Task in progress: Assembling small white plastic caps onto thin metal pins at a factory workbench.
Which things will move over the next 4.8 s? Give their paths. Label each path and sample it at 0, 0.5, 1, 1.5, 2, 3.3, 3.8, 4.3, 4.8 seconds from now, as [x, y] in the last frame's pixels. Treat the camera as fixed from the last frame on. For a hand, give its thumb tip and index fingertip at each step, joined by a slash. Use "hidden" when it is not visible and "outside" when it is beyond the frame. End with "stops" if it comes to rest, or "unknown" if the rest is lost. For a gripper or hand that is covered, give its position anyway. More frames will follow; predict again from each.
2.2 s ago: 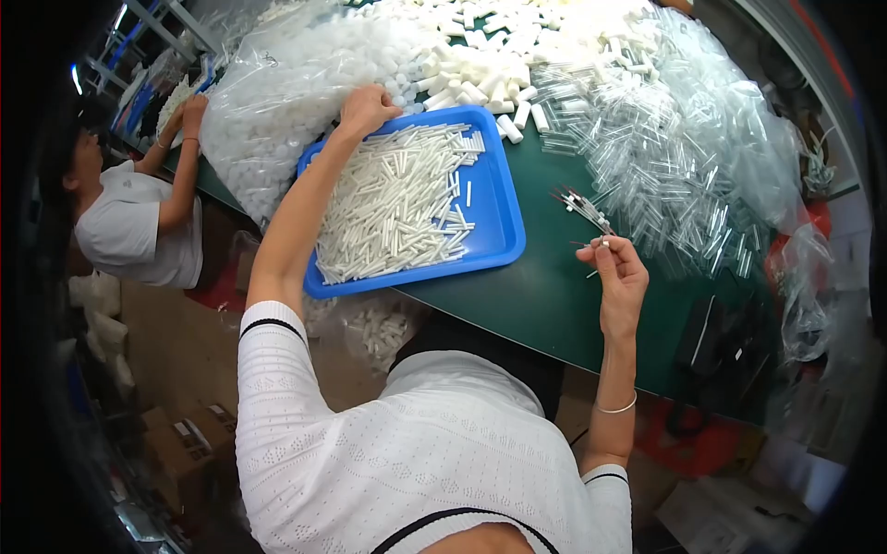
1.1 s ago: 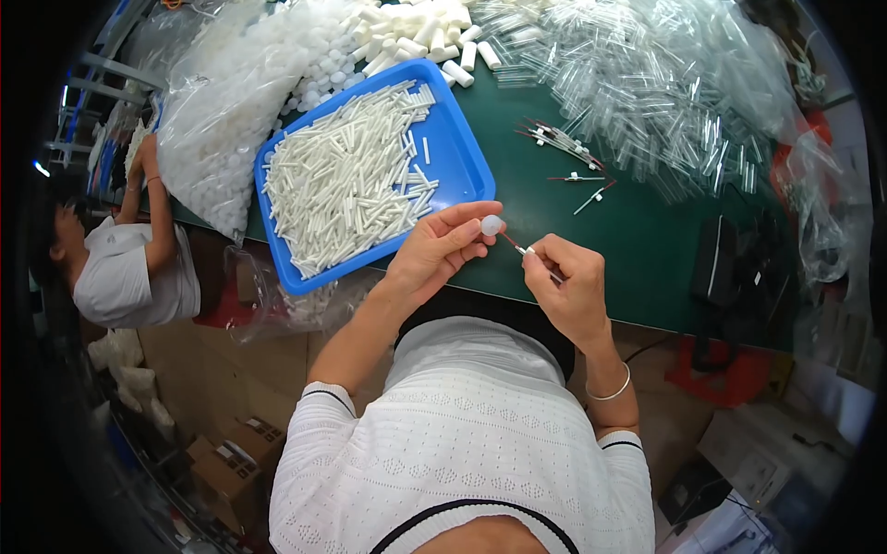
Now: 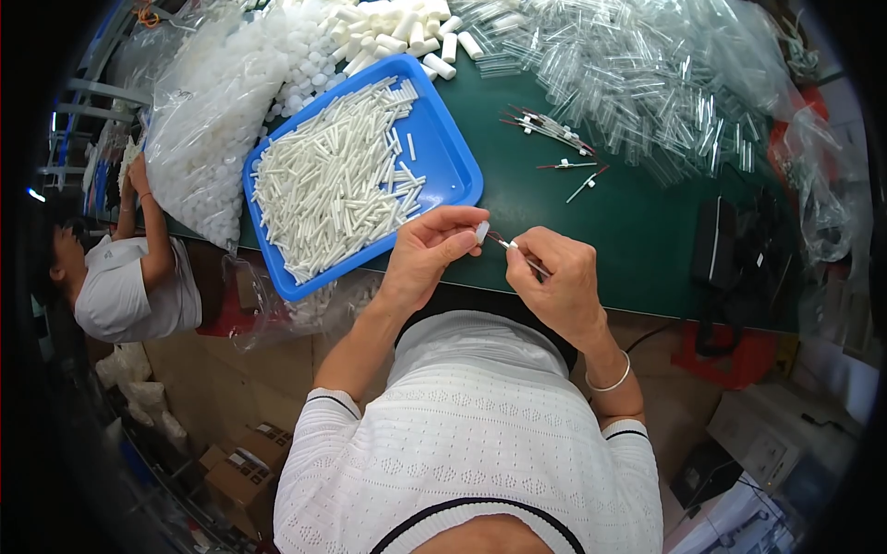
metal pin with red wires: [513, 248] [511, 251] [519, 256] [519, 254] [504, 248] [541, 193] [527, 211] [520, 219] [571, 204]
white plastic cap: [481, 231] [491, 249] [480, 227] [477, 232] [491, 244] [564, 193] [548, 208] [530, 219] [582, 207]
thin white sleeve: hidden hidden hidden hidden hidden [488, 189] [492, 213] [507, 218] [554, 191]
white foam cylinder: [439, 65] [439, 65] [439, 65] [439, 65] [439, 65] [439, 65] [439, 65] [439, 65] [476, 129]
left hand: [469, 237]/[480, 213] [478, 240]/[491, 230] [456, 221]/[473, 210] [455, 223]/[479, 213] [475, 243]/[488, 222] [477, 199]/[476, 187] [485, 221]/[489, 209] [508, 228]/[514, 213] [449, 71]/[458, 62]
right hand: [516, 248]/[522, 253] [512, 255]/[514, 255] [519, 260]/[526, 264] [520, 259]/[526, 264] [507, 257]/[507, 255] [564, 202]/[557, 174] [557, 216]/[547, 188] [525, 221]/[519, 227] [578, 215]/[575, 193]

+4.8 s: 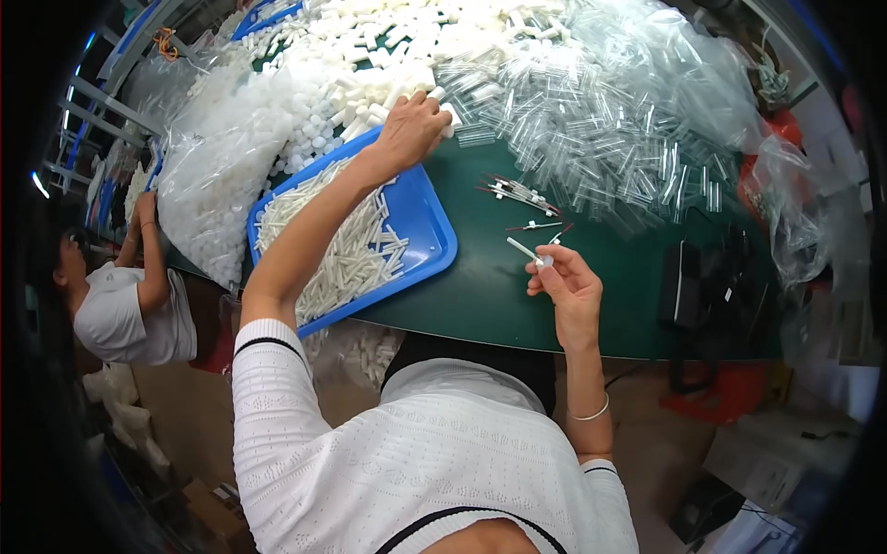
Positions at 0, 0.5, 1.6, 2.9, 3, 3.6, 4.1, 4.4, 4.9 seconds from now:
metal pin with red wires: [536, 259] [516, 264] hidden hidden hidden hidden hidden hidden hidden
metal pin with red wires: [559, 237] [559, 237] [559, 237] [559, 237] [559, 237] [559, 237] [559, 237] [559, 237] [555, 264]
white plastic cap: [546, 262] [523, 266] hidden [499, 306] [498, 307] [488, 312] [492, 316] [485, 295] hidden
thin white sleeve: [521, 248] [501, 258] hidden hidden hidden hidden hidden hidden hidden
white foam cylinder: [455, 201] [489, 274] [520, 263] [476, 305] [480, 307] [473, 312] [476, 318] [470, 313] hidden
left hand: [434, 139]/[442, 130] [473, 284]/[481, 263] [476, 182]/[481, 169] [481, 307]/[486, 313] [479, 305]/[484, 315] [478, 321]/[478, 310] [484, 330]/[482, 319] [461, 287]/[478, 334] [346, 370]/[341, 351]
right hand: [542, 269]/[540, 250] [533, 264]/[510, 252] [517, 276]/[524, 257] [501, 311]/[499, 302] [501, 310]/[499, 302] [495, 318]/[487, 302] [489, 323]/[485, 303] [503, 295]/[495, 295] [561, 272]/[557, 259]

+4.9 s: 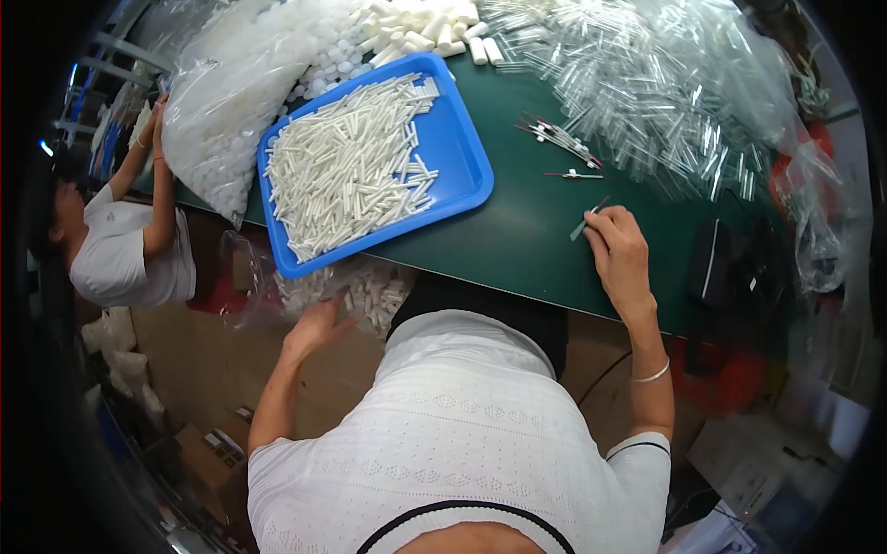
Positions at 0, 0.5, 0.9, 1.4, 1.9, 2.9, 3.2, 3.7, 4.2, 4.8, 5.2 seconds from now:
metal pin with red wires: [589, 220] [587, 224] [566, 231] [511, 235] [500, 237] [511, 248] [526, 202] [518, 205] [511, 210] [568, 196] [537, 204]
white plastic cap: hidden hidden hidden [471, 206] [484, 230] [522, 235] [546, 199] [539, 202] [524, 212] [576, 197] [546, 204]
thin white sleeve: hidden hidden hidden hidden hidden hidden [457, 176] [488, 209] [490, 207] [548, 192] [521, 203]
white foam cylinder: [478, 51] [478, 51] [478, 51] [478, 51] [478, 51] [478, 51] [478, 51] [478, 51] [478, 51] [489, 90] [507, 206]
left hand: [351, 315]/[347, 294] [420, 161]/[429, 152] [351, 70]/[342, 64] [453, 203]/[477, 186] [471, 231]/[485, 208] [419, 177]/[428, 170] [451, 185]/[456, 175] [480, 218]/[482, 207] [504, 220]/[508, 206] [491, 93]/[473, 84] [492, 214]/[503, 191]
right hand: [593, 230]/[591, 216] [595, 227]/[598, 219] [570, 235]/[566, 225] [513, 241]/[519, 247] [501, 246]/[506, 245] [524, 240]/[504, 226] [557, 203]/[545, 184] [549, 205]/[539, 188] [522, 210]/[516, 205] [581, 200]/[573, 182] [560, 201]/[540, 191]

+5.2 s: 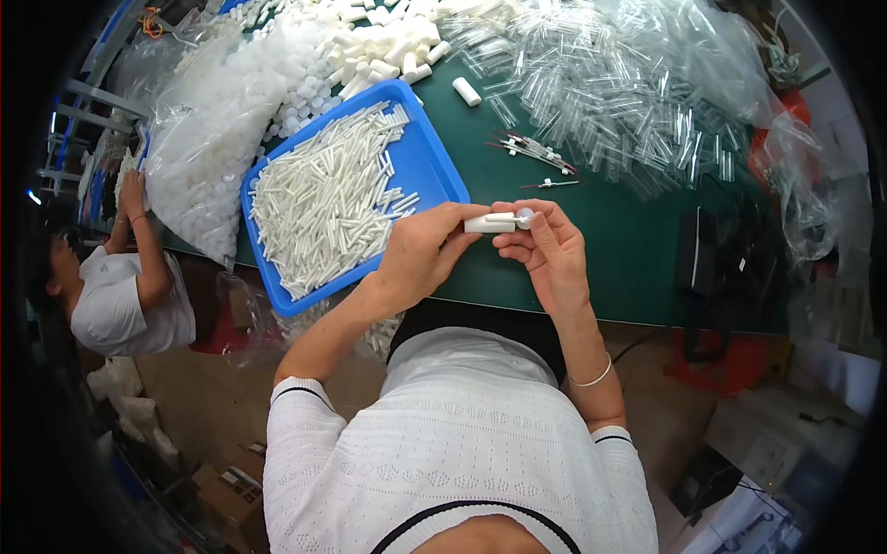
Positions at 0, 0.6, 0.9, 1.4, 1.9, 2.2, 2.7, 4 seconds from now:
white plastic cap: [525, 219] [512, 235] [517, 240] [526, 250] [535, 260] [504, 270] [502, 266] [485, 268]
white foam cylinder: [486, 226] [486, 231] [527, 226] [534, 234] [509, 261] [492, 270] [484, 267] [481, 293]
clear plastic tube: hidden hidden hidden [497, 232] [503, 261] [489, 270] [483, 267] [479, 292]
left hand: [474, 234]/[482, 211] [469, 238]/[473, 214] [498, 129]/[508, 120] [500, 243]/[512, 226] [489, 272]/[498, 260] [486, 266]/[488, 274] [487, 283]/[486, 259] [467, 264]/[496, 290]
right hand: [538, 215]/[518, 206] [504, 243]/[509, 224] [532, 235]/[532, 216] [544, 241]/[539, 218] [526, 273]/[535, 242] [509, 276]/[507, 263] [506, 274]/[503, 255] [482, 307]/[488, 264]

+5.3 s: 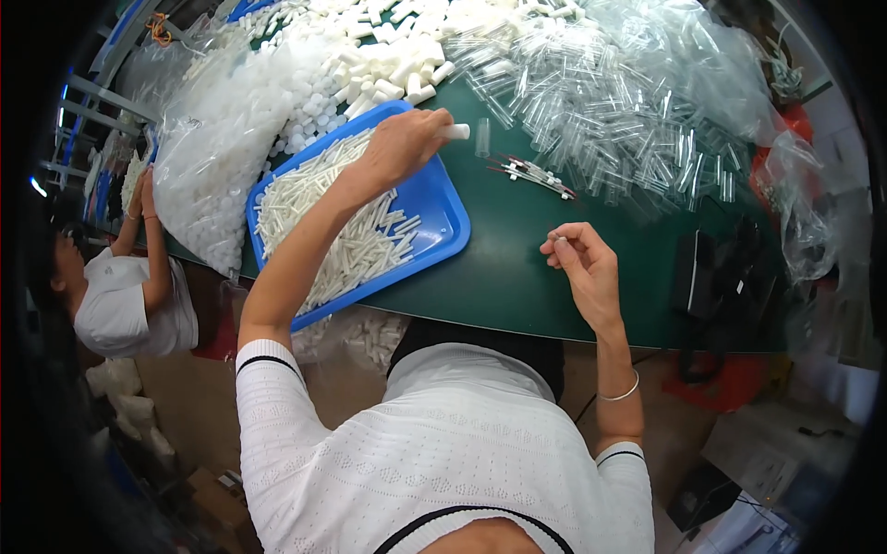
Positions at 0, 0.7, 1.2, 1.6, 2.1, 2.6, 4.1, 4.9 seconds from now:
metal pin with red wires: [559, 240] [519, 263] [483, 276] [486, 287] [486, 289] [472, 295] [491, 256] [521, 244]
white plastic cap: hidden hidden [453, 246] [453, 258] [461, 273] [464, 290] [515, 250] [530, 245]
thin white sleeve: hidden hidden hidden hidden hidden hidden [467, 255] [504, 238]
white foam cylinder: [455, 132] [464, 95] stops
left hand: [442, 147]/[449, 131] [337, 111]/[336, 110] [435, 245]/[456, 227] [439, 259]/[456, 243] [450, 274]/[462, 254] [461, 303]/[463, 282] [461, 262]/[468, 252] [496, 223]/[505, 197]
right hand: [557, 241]/[550, 230] [523, 267]/[519, 270] [491, 275]/[494, 282] [492, 288]/[497, 293] [494, 291]/[496, 292] [473, 295]/[472, 284] [524, 256]/[512, 235] [526, 244]/[522, 235]

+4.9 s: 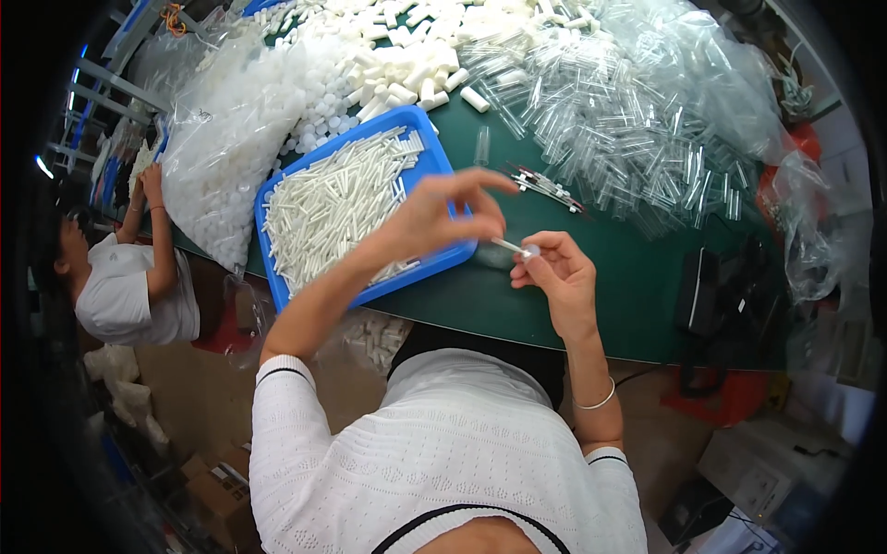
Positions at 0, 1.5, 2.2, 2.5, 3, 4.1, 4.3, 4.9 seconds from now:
metal pin with red wires: [524, 252] [551, 249] [520, 258] [518, 265] hidden hidden hidden hidden
white plastic cap: [532, 252] [560, 250] [530, 257] [527, 264] [520, 262] hidden hidden [510, 306]
thin white sleeve: [507, 245] [533, 239] [504, 258] [498, 266] hidden hidden hidden hidden
white foam cylinder: [475, 100] [499, 134] [496, 263] [502, 275] [495, 266] [535, 259] [517, 277] [497, 308]
clear plastic tube: [482, 145] [482, 145] [482, 145] [482, 145] [482, 145] [499, 261] [497, 279] [494, 312]
left hand: [500, 230]/[509, 204] [508, 137]/[489, 133] [478, 263]/[487, 246] [488, 279]/[496, 280] [473, 276]/[482, 256] [505, 271]/[521, 250] [500, 289]/[511, 263] [492, 301]/[489, 302]
right hand: [528, 252]/[525, 243] [559, 254]/[553, 237] [544, 252]/[522, 243] [542, 260]/[520, 248] [526, 265]/[512, 249] [545, 263]/[539, 245] [532, 282]/[528, 266] [513, 310]/[516, 303]

